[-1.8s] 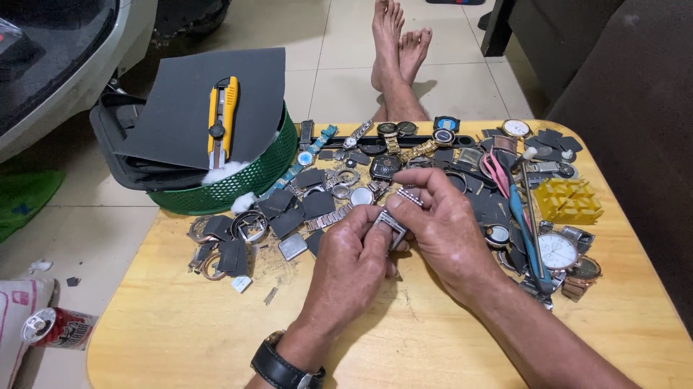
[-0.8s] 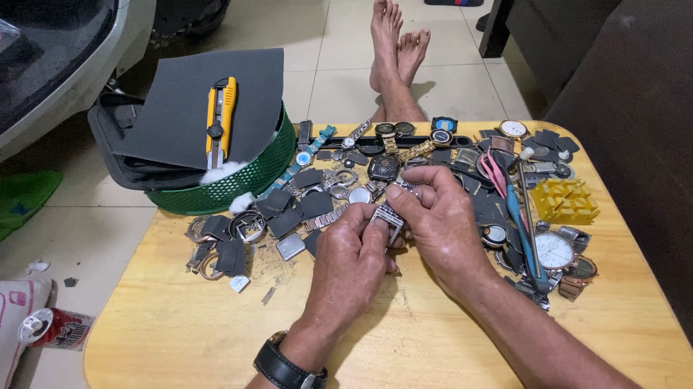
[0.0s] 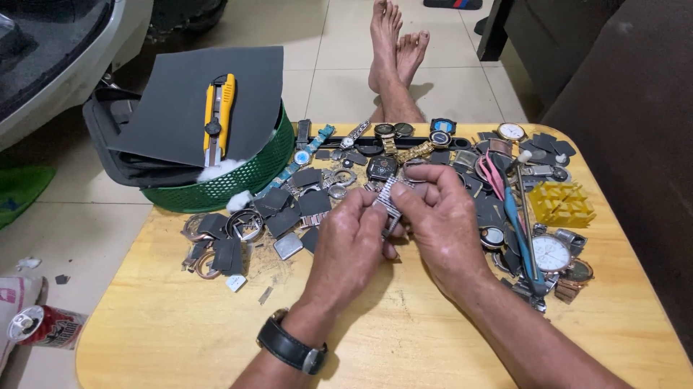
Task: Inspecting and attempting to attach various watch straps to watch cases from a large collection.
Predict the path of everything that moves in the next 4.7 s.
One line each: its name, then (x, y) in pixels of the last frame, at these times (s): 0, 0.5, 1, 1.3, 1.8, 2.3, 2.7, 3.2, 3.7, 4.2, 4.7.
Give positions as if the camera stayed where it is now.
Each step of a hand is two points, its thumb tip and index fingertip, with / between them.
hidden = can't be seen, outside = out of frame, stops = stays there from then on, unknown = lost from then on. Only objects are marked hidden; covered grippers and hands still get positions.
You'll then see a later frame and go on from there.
square silver watch with link band: (389, 212) (392, 218) (399, 223) (395, 218) (389, 213) (385, 214) (396, 222) (397, 224) (396, 223) (393, 226) (401, 226)
left hand: (379, 210)/(395, 213) (383, 212)/(399, 217) (387, 216)/(403, 222) (385, 212)/(399, 219) (377, 211)/(396, 214) (376, 208)/(393, 215) (387, 219)/(400, 228) (389, 221)/(400, 232) (388, 220)/(396, 234) (387, 221)/(397, 233) (392, 225)/(406, 230)
right hand: (395, 186)/(408, 172) (392, 190)/(406, 171) (394, 186)/(406, 173) (397, 186)/(406, 166) (395, 186)/(410, 171) (391, 192)/(405, 174) (393, 186)/(400, 181) (398, 195)/(401, 177) (394, 198)/(402, 176) (391, 202)/(403, 174) (398, 189)/(403, 176)

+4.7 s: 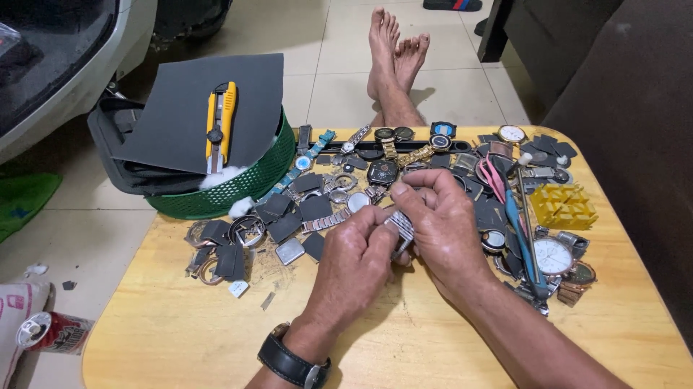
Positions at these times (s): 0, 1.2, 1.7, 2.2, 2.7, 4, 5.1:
square silver watch with link band: (401, 230) (386, 215) (389, 220) (393, 223) (388, 217) (394, 226) (374, 212)
left hand: (392, 229)/(406, 234) (375, 213)/(392, 221) (377, 215)/(394, 222) (379, 218)/(396, 224) (376, 217)/(392, 221) (380, 222)/(392, 235) (364, 210)/(371, 217)
right hand: (398, 193)/(402, 180) (385, 198)/(402, 178) (389, 189)/(403, 175) (389, 188)/(400, 173) (394, 188)/(406, 175) (389, 193)/(400, 179) (412, 214)/(413, 198)

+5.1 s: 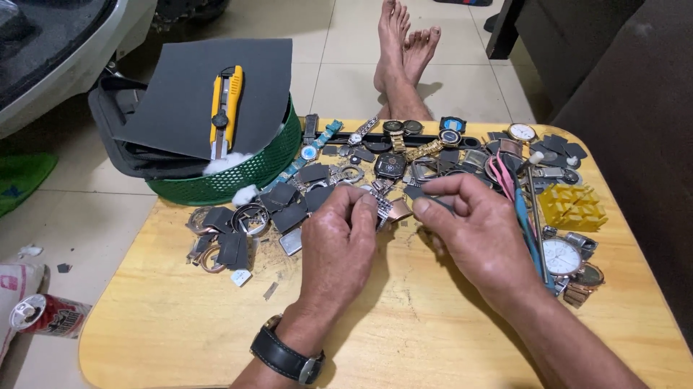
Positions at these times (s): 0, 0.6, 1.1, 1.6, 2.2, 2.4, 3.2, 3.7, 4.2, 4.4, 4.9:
square silver watch with link band: (381, 207) (379, 227) stops
small folded sandpaper piece: (433, 201) (397, 200) hidden hidden hidden hidden hidden hidden hidden hidden hidden
dark sandpaper square: (323, 239) (323, 239) (323, 239) (323, 239) (323, 239) (323, 239) (322, 237) (321, 235) (327, 239) (326, 234) (299, 245)
dark sandpaper square: (317, 198) (317, 198) (317, 198) (318, 193) (288, 195) (288, 196) (285, 197) stops
left hand: (371, 205)/(378, 212) (370, 214)/(385, 203) (353, 212)/(355, 200) (317, 197)/(305, 192) (268, 191)/(265, 179) (314, 215)/(300, 214) (328, 238)/(287, 204) (333, 247)/(308, 238) (308, 193)/(290, 194) (342, 242)/(320, 234) (327, 164)/(310, 161)
right hand: (419, 211)/(421, 194) (383, 212)/(385, 187) (382, 203)/(385, 191) (377, 211)/(381, 196) stops

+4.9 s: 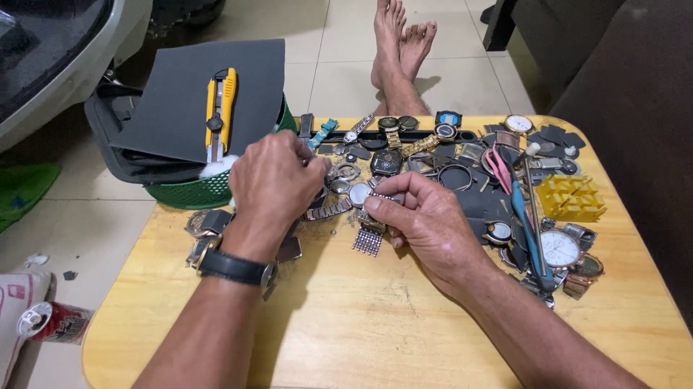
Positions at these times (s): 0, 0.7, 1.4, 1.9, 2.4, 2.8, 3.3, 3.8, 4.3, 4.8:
square silver watch with link band: (370, 227) (370, 227) (378, 219) (385, 218) (385, 218) (385, 218) (385, 218) hidden hidden hidden
small folded sandpaper piece: hidden hidden hidden (416, 190) (407, 196) (408, 193) (400, 198) (403, 201) (405, 202) (401, 209)
small round silver watch case: (346, 172) (346, 172) (346, 172) (346, 172) (351, 170) (351, 161) (377, 197) (392, 226) (386, 217) (397, 218)
left hand: (321, 163)/(304, 161) (306, 179)/(304, 178) (323, 182)/(323, 163) (323, 181)/(319, 175) (340, 170)/(337, 165) (342, 167)/(343, 163) (373, 205)/(364, 209) (385, 223)/(400, 218) (382, 218)/(385, 203) (389, 216)/(394, 215)
right hand: (372, 208)/(376, 195) (373, 208)/(376, 195) (388, 198)/(391, 189) (399, 193)/(405, 177) (390, 202)/(398, 186) (389, 195)/(398, 184) (401, 181)/(401, 174) (394, 205)/(389, 192) (390, 207)/(387, 189) (399, 191)/(401, 177)

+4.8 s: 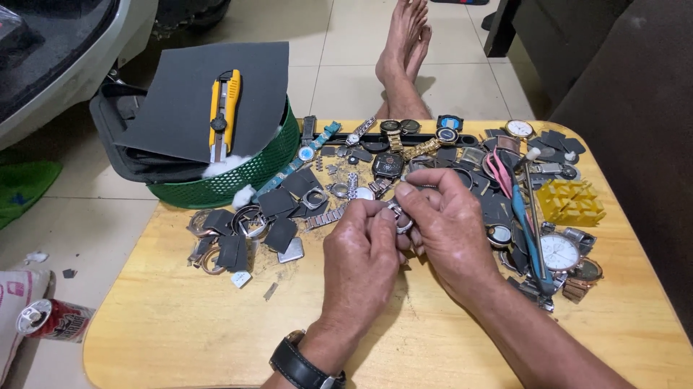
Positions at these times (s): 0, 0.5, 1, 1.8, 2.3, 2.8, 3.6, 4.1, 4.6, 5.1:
small folded sandpaper piece: (405, 211) (401, 217) (398, 223) hidden hidden (399, 218) (407, 203) (411, 193) stops
left hand: (393, 218)/(397, 217) (393, 221)/(400, 224) (389, 218)/(392, 219) (384, 220)/(390, 202) (383, 205)/(395, 195) (384, 204)/(399, 197) (396, 216)/(407, 215) (391, 213)/(401, 212) (386, 216)/(392, 218) (382, 214)/(388, 213)
right hand: (402, 194)/(405, 180) (402, 196)/(401, 183) (396, 207)/(402, 180) (393, 213)/(401, 185) (404, 188)/(409, 180) (399, 194)/(410, 178) (407, 191)/(414, 180) (399, 202)/(410, 179) (400, 196)/(408, 186) (395, 207)/(404, 183)

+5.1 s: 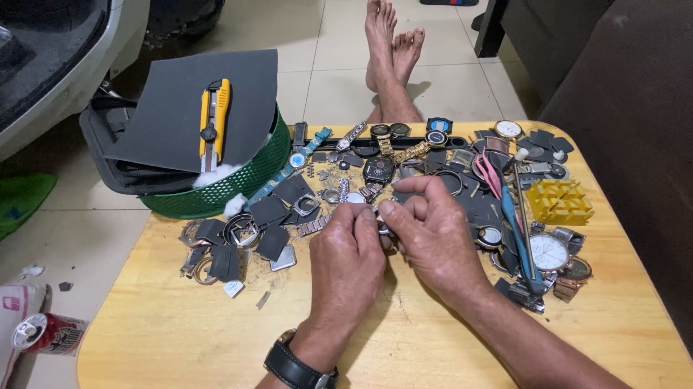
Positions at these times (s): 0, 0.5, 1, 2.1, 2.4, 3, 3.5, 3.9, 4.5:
small round silver watch case: (386, 227) (386, 226) (393, 232) (394, 230) (397, 230) (398, 233) (394, 227) (398, 229) (402, 232)
left hand: (374, 218)/(380, 217) (377, 219)/(387, 219) (380, 221)/(388, 221) (384, 219)/(388, 216) (385, 224)/(389, 217) (386, 228)/(392, 227) (383, 224)/(387, 228) (387, 226)/(392, 232) (390, 227)/(396, 228)

